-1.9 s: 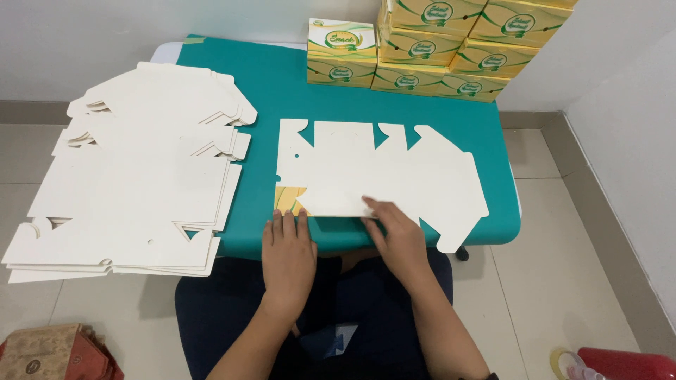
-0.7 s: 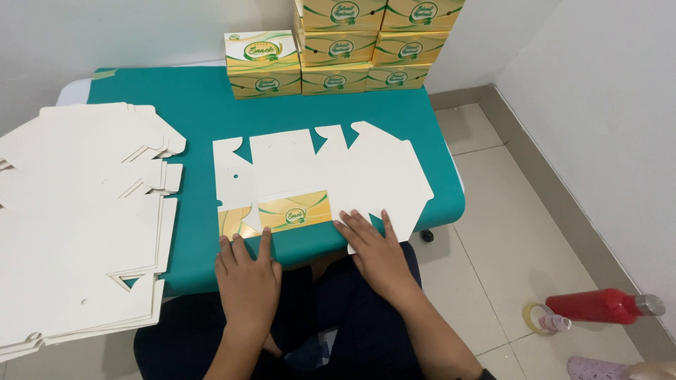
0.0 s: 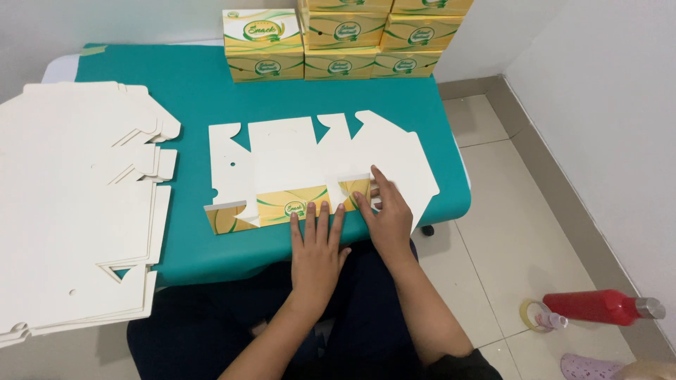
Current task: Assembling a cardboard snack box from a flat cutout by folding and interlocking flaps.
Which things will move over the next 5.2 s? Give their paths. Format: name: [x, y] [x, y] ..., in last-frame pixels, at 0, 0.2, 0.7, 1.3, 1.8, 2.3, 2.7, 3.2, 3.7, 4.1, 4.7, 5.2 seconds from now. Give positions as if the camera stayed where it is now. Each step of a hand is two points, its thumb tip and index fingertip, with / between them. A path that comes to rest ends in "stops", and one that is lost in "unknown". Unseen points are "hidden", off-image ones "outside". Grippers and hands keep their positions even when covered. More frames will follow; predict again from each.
white and yellow cardboard snack box cutout: [320, 171] [322, 170] [322, 173] [323, 171] [324, 168] [325, 167] [325, 169] [324, 169] [317, 169] [318, 170] [359, 219] [344, 201]
left hand: [349, 248]/[340, 205] [351, 246]/[341, 205] [352, 246]/[341, 210] [352, 246]/[340, 208] [351, 245]/[339, 207] [377, 240]/[358, 199] [386, 239]/[387, 195] [403, 231]/[397, 194] [390, 230]/[413, 191] [395, 231]/[415, 194] [395, 308]/[406, 300] [256, 220]/[249, 211]
right hand: [356, 193]/[375, 169] [359, 193]/[362, 186] [348, 220]/[346, 205] [365, 236]/[359, 214] [397, 199]/[412, 172] [381, 203]/[388, 186] [400, 204]/[399, 190] [423, 193]/[426, 193] [422, 174]/[427, 148] [420, 168]/[420, 143] [396, 207]/[385, 191] [364, 228]/[363, 191]

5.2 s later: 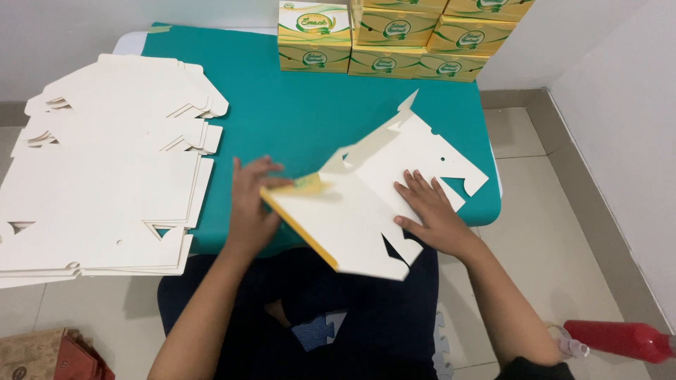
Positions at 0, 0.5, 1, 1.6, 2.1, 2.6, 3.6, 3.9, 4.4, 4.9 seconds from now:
white and yellow cardboard snack box cutout: [378, 190] [362, 162] stops
left hand: [295, 196]/[290, 187] [279, 179]/[260, 160] [275, 181]/[263, 166] [274, 185]/[266, 166] [286, 197]/[276, 177] [309, 200]/[293, 176] [347, 215]/[336, 171] [348, 216]/[341, 178] [345, 211]/[340, 177] [341, 212]/[341, 180]
right hand: [394, 219]/[395, 185] [321, 227]/[331, 176] [315, 187]/[318, 169] [302, 188]/[295, 172] [317, 208]/[303, 188] [329, 216]/[317, 195] [351, 184]/[358, 164] [349, 183]/[350, 168] [347, 202]/[350, 183] [377, 231]/[381, 192]

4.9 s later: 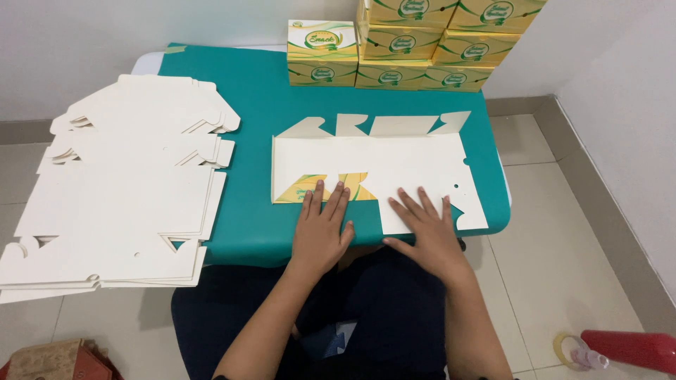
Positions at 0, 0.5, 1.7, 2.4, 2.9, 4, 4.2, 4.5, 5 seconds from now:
white and yellow cardboard snack box cutout: [373, 170] [373, 166] [374, 167] [369, 160] [368, 161] [337, 120] [336, 100] stops
left hand: [350, 222]/[350, 189] [380, 215]/[367, 192] [386, 224]/[378, 196] [452, 251]/[454, 202] [444, 248]/[454, 199] [367, 142]/[370, 134] [367, 139]/[370, 126] [367, 131]/[370, 123] [366, 127]/[370, 120]
right hand: [386, 241]/[390, 201] [422, 220]/[413, 206] [391, 210]/[389, 198] [502, 213]/[490, 194] [464, 190]/[473, 188] [399, 137]/[397, 129] [388, 132]/[390, 125] [389, 127]/[390, 118] [398, 117]/[399, 114]

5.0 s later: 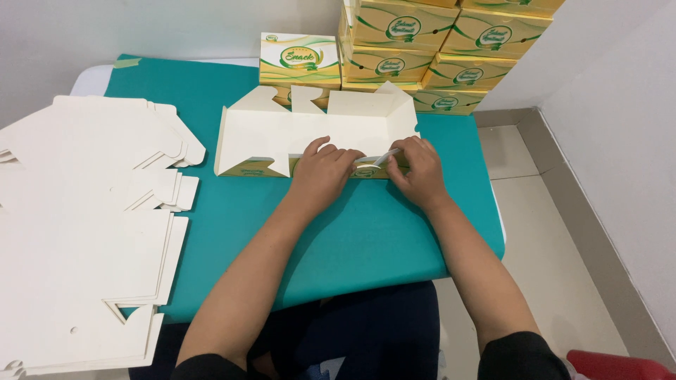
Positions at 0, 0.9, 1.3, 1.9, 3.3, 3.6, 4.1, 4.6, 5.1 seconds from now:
white and yellow cardboard snack box cutout: [320, 132] [314, 132] [313, 132] [330, 124] [377, 156] [373, 157] [391, 154] [375, 196] [388, 138]
left hand: [353, 164]/[357, 156] [361, 163]/[358, 157] [304, 177]/[308, 153] [337, 158]/[352, 142] [361, 174]/[366, 173] [327, 163]/[339, 174] [327, 150]/[338, 150] [301, 123]/[307, 107] [365, 192]/[363, 152]
right hand: [389, 153]/[391, 149] [368, 161]/[367, 153] [371, 157]/[366, 151] [370, 159]/[368, 155] [450, 128]/[449, 116] [407, 137]/[399, 120] [454, 144]/[441, 149] [398, 238]/[391, 214] [393, 174]/[381, 168]

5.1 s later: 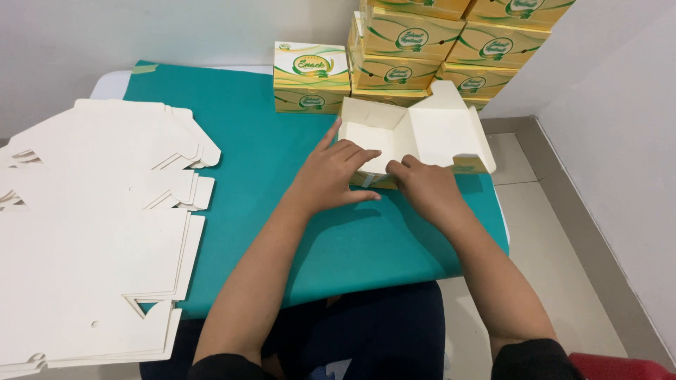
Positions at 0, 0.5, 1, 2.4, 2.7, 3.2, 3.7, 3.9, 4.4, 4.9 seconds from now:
white and yellow cardboard snack box cutout: [399, 142] [391, 131] [390, 130] [385, 131] [385, 132] [384, 130] [363, 154] [358, 147] [348, 143] [350, 142]
left hand: [378, 194]/[376, 156] [363, 168]/[361, 162] [360, 166]/[359, 159] [364, 164]/[358, 159] [367, 185]/[372, 153] [290, 110]/[290, 88] [318, 129]/[325, 119] [313, 126]/[322, 118] [291, 116]/[302, 99] [297, 115]/[300, 92]
right hand: [403, 177]/[391, 172] [395, 165]/[390, 155] [385, 162]/[380, 154] [372, 174]/[371, 166] [374, 173]/[371, 167] [380, 162]/[390, 175] [394, 151]/[388, 156] [388, 149]/[370, 148] [441, 95]/[413, 111] [411, 112]/[390, 109]

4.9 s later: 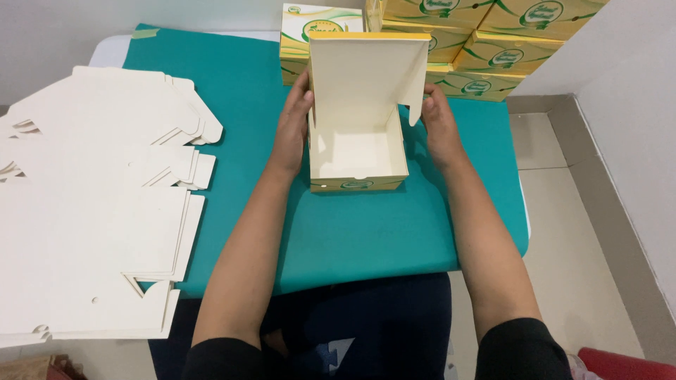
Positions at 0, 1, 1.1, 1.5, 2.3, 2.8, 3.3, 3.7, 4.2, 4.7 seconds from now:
left hand: [301, 96]/[305, 69] [311, 112]/[313, 70] [311, 112]/[315, 70] [310, 115]/[313, 73] [311, 120]/[312, 76] [307, 124]/[312, 76] [324, 140]/[332, 99] [353, 145]/[340, 99] [349, 153]/[339, 102] [338, 140]/[308, 81]
right hand: [431, 98]/[407, 92] [405, 128]/[408, 89] [405, 126]/[409, 89] [404, 131]/[407, 93] [403, 135]/[408, 93] [405, 139]/[408, 96] [404, 140]/[398, 102] [388, 142]/[387, 105] [382, 153]/[380, 106] [387, 137]/[405, 81]

